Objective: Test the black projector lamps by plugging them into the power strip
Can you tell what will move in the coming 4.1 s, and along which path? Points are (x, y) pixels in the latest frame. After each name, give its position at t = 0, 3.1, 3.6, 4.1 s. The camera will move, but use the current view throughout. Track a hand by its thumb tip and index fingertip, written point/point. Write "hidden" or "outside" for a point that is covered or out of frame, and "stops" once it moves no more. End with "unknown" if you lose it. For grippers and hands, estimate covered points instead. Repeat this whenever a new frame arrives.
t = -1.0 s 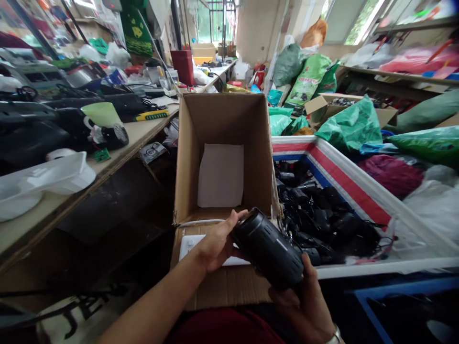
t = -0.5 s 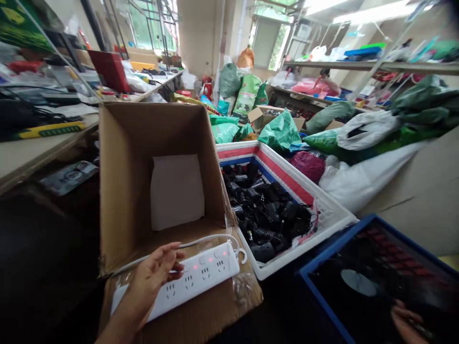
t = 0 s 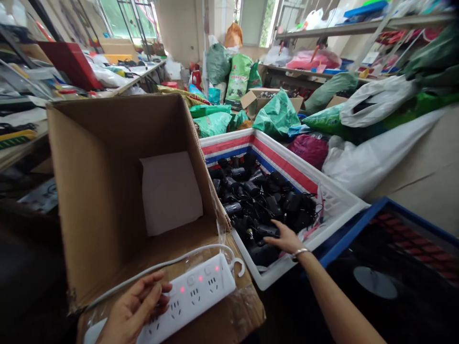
black projector lamp: (267, 232) (224, 301) (225, 311) (160, 323)
left hand: (164, 283)/(163, 276) outside unknown
right hand: (263, 227)/(266, 222) (225, 262)/(249, 250) (208, 287)/(205, 271) (215, 272)/(218, 259)

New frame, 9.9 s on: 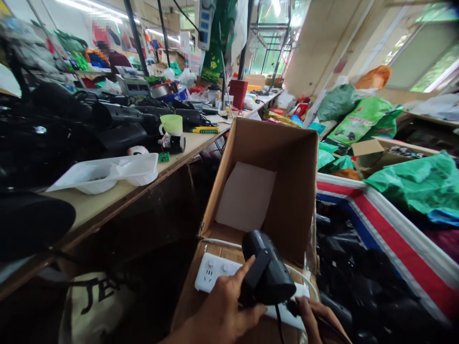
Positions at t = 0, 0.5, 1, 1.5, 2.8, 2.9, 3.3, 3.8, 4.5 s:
black projector lamp: (267, 269) (284, 302) outside outside hidden hidden hidden hidden hidden
black projector lamp: hidden hidden hidden hidden (362, 335) (366, 329) (310, 294) (302, 310) (319, 342)
left hand: (266, 311)/(259, 259) outside/(289, 308) outside/(288, 297) outside unknown

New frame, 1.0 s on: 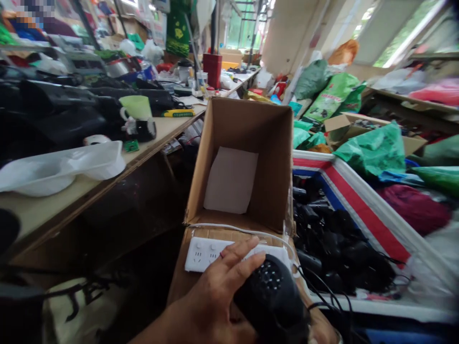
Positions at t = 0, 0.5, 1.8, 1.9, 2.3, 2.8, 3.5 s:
black projector lamp: (271, 296) (328, 343) hidden hidden hidden hidden hidden
black projector lamp: hidden hidden (324, 273) (326, 267) (282, 251) (276, 265) (287, 286)
left hand: (259, 324)/(260, 257) (289, 336)/(301, 306) unknown
right hand: (303, 339)/(260, 278) outside/(316, 310) (327, 261)/(334, 261) (336, 263)/(342, 263) (319, 281)/(293, 252) (273, 275)/(285, 240) (302, 334)/(288, 248)

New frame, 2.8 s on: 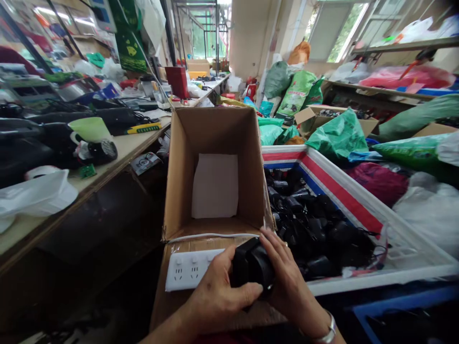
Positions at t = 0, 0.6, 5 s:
black projector lamp: (252, 267) (259, 287) (219, 247)
left hand: (260, 288)/(258, 261) (244, 300)/(254, 261) (213, 276)/(216, 240)
right hand: (256, 276)/(258, 240) (275, 336)/(264, 247) unknown

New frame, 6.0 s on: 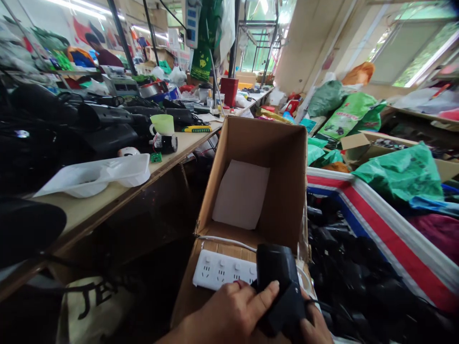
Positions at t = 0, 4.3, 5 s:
black projector lamp: hidden (419, 313) outside

